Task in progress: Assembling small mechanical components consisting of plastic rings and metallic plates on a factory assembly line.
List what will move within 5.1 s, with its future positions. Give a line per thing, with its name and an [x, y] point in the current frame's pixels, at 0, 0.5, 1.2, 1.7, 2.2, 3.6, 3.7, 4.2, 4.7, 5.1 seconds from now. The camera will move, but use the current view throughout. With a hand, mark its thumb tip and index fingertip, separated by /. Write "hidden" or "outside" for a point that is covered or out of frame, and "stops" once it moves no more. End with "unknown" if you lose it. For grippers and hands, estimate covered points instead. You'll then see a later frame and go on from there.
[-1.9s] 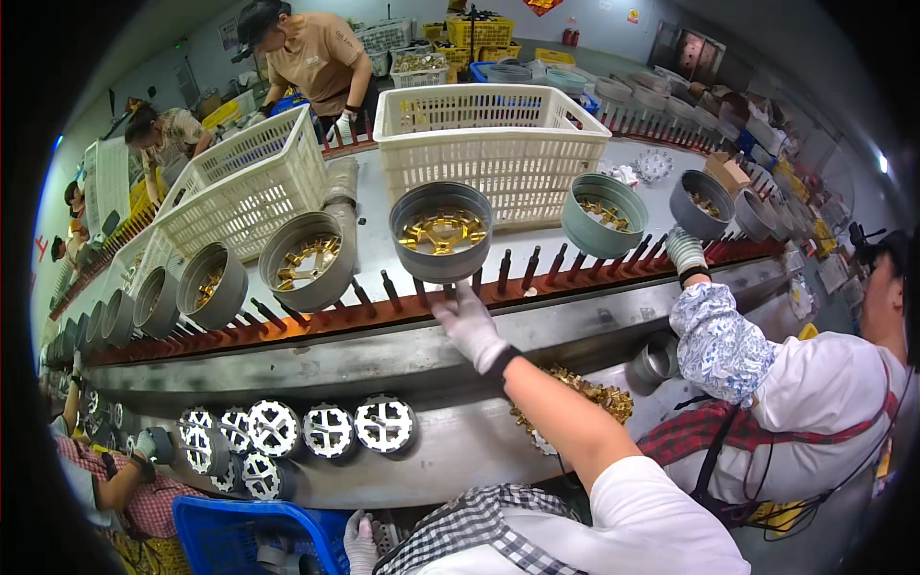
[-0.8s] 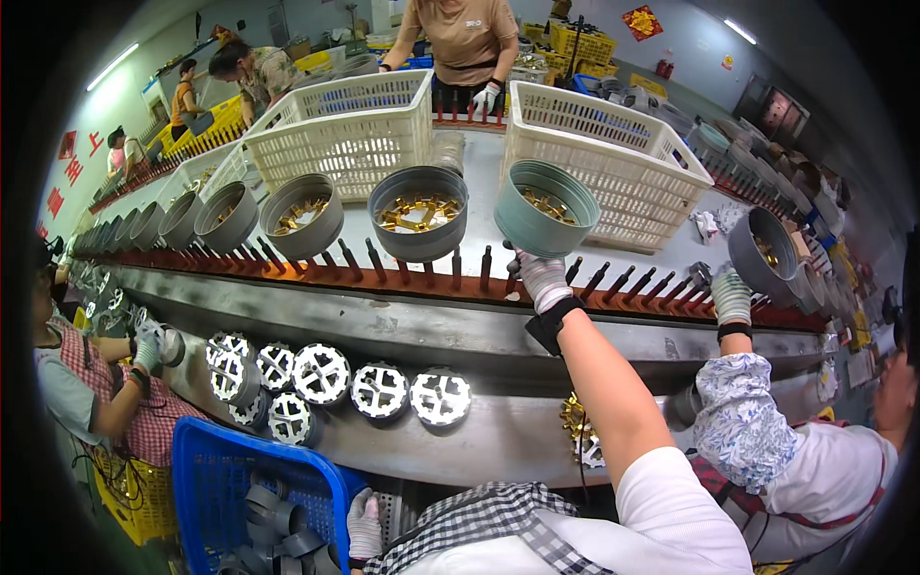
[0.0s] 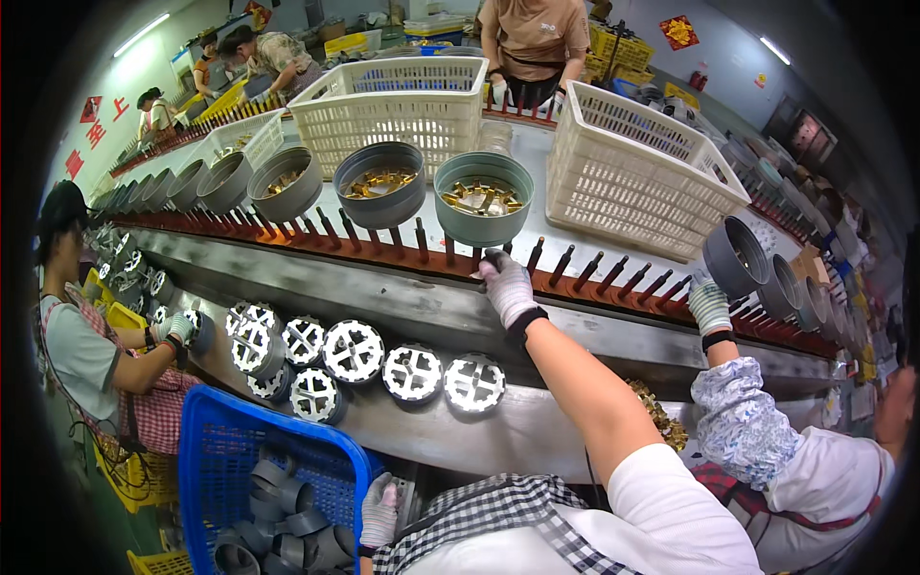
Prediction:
green ring with gold plate inside: [483, 198] [197, 189] stops
grey plastic ring: hidden hidden hidden hidden hidden [332, 520] [295, 514] [391, 455] [524, 432] [529, 437]
round metal plate with gold clips: [690, 405] [690, 405] [690, 405] [607, 398] [595, 425] [484, 434] [501, 427] [543, 427] [636, 399] [611, 414]
left hand: [393, 483]/[391, 473] [388, 477]/[385, 467] [472, 391]/[465, 366] [436, 422]/[425, 402] [320, 535]/[327, 534] [327, 522]/[325, 519] [299, 527]/[293, 519] [345, 471]/[357, 460] [488, 427]/[495, 422] [504, 423]/[496, 417]
right hand: [484, 262]/[489, 252] [477, 380]/[470, 364] [642, 416]/[653, 390] [631, 400]/[632, 385] [622, 430]/[633, 397] [560, 432]/[554, 415] [558, 431]/[559, 415] [552, 428]/[552, 417] [608, 406]/[606, 394] [604, 422]/[608, 414]

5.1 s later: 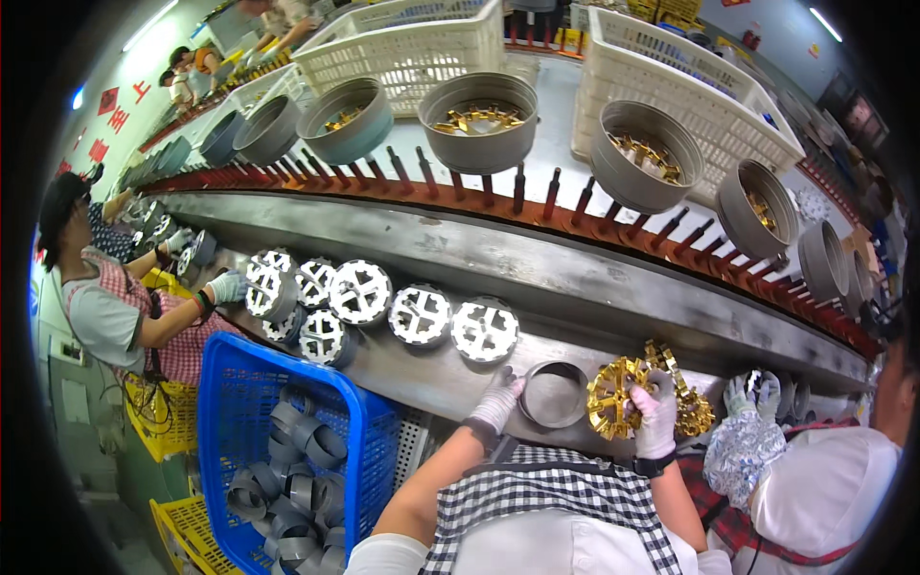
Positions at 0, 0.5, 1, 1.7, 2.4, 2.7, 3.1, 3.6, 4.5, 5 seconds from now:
grey plastic ring: [553, 395] [552, 393] [549, 390] [543, 394] [542, 392] [542, 389] [552, 389] [588, 375] [624, 399] [612, 392]
round metal plate with gold clips: [620, 398] [551, 381] [574, 427] [552, 399] [546, 398] [541, 393] [546, 389] [574, 370] [627, 400] [620, 391]
dark blue-grey ring with gold plate inside: hidden hidden hidden hidden [794, 233] [794, 233] [794, 233] [794, 233] [590, 142] [423, 100]
left hand: [523, 378]/[516, 369] [533, 374]/[541, 345] [542, 426]/[550, 410] [534, 407]/[526, 381] [527, 405]/[522, 387] [525, 404]/[518, 387] [494, 396]/[492, 383] [448, 396]/[447, 388] [589, 178]/[582, 163] [435, 141]/[438, 126]
right hand: [636, 389]/[642, 380] [547, 434]/[549, 411] [570, 423]/[586, 389] [549, 393]/[559, 364] [547, 392]/[556, 363] [546, 391]/[557, 362] [540, 404]/[542, 387] [622, 388]/[605, 376] [594, 421]/[584, 398] [557, 413]/[559, 396]

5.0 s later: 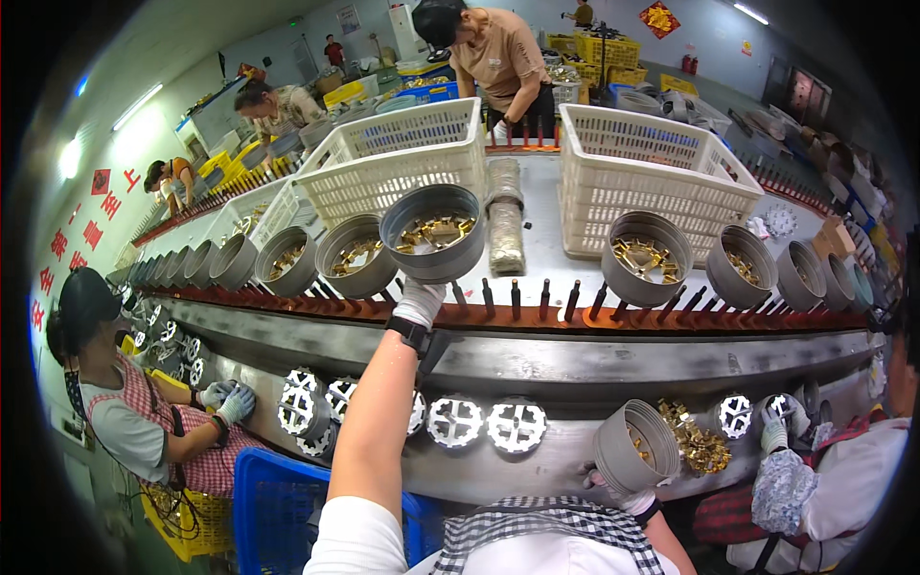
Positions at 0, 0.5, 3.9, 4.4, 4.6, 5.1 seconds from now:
grey plastic ring: [635, 447] [608, 435] [565, 422] stops
round metal plate with gold clips: [641, 446] [616, 434] [572, 421] stops
dark blue-grey ring with gold plate inside: [434, 233] [399, 238] [190, 250] stops
grey ring with gold plate inside: [742, 266] [742, 266] [312, 261] [255, 247] stops
grey ring with gold plate inside: [801, 275] [801, 275] [801, 275] [366, 263] [329, 246] [323, 269]
left hand: [436, 264]/[436, 249] [432, 275]/[425, 264] [353, 293]/[345, 282] [391, 302]/[380, 287] [366, 283]/[358, 270] [347, 293]/[340, 281]
right hand: [593, 478]/[591, 464] [569, 462]/[564, 451] [510, 434]/[517, 420] [527, 447]/[533, 436] [529, 451]/[535, 440] [523, 447]/[523, 437]

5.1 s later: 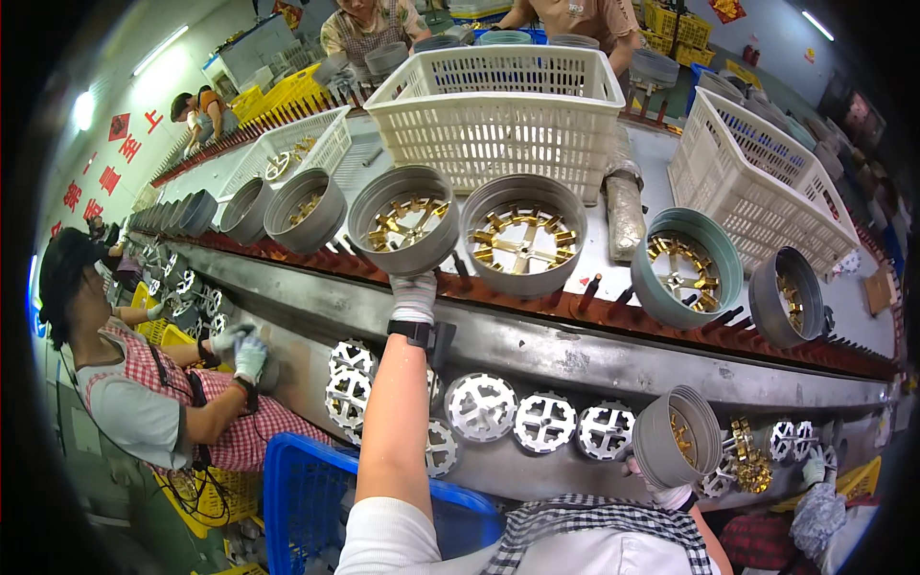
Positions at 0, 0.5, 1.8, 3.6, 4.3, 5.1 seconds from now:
grey plastic ring: [676, 437] [666, 428] [681, 456] [671, 451] [678, 378] [685, 246]
round metal plate with gold clips: [683, 437] [672, 428] [678, 458] [668, 452] [678, 381] [683, 253]
grey ring with gold plate inside: [404, 220] [349, 212] [349, 212] [349, 212] hidden hidden
grey ring with gold plate inside: [523, 234] [448, 222] [575, 344] [421, 220] [354, 207] [354, 207]
left hand: [430, 250]/[422, 235] [463, 257]/[453, 243] [589, 334]/[605, 312] [453, 248]/[448, 236] [408, 432]/[407, 416] [469, 465]/[468, 446]
right hand: [632, 461]/[631, 448] [630, 461]/[631, 445] [667, 525]/[665, 517] [649, 497]/[647, 490] [663, 394]/[667, 373] [674, 290]/[671, 274]

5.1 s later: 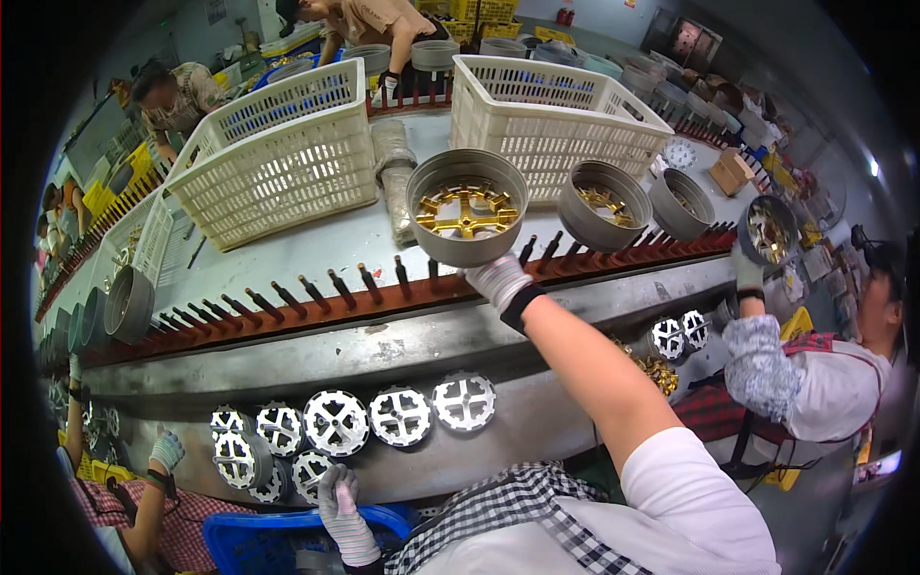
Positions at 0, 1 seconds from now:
grey plastic ring: [466, 207] [330, 220]
round metal plate with gold clips: [466, 214] [329, 218]
left hand: [340, 485]/[336, 469] [347, 567]/[336, 564]
right hand: [460, 252]/[454, 238] [559, 432]/[554, 428]

